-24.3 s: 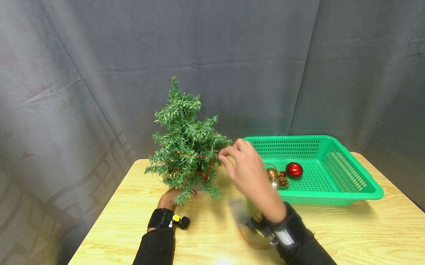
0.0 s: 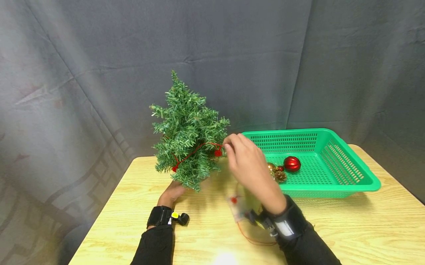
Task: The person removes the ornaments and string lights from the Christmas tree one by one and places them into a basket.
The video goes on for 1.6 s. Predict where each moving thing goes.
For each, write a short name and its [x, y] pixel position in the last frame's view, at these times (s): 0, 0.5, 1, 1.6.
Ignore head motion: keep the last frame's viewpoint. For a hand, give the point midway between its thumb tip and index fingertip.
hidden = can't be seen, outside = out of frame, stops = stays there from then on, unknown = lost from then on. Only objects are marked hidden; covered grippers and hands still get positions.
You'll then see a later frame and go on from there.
right hand: [227, 147] [222, 149] [223, 148] [221, 154]

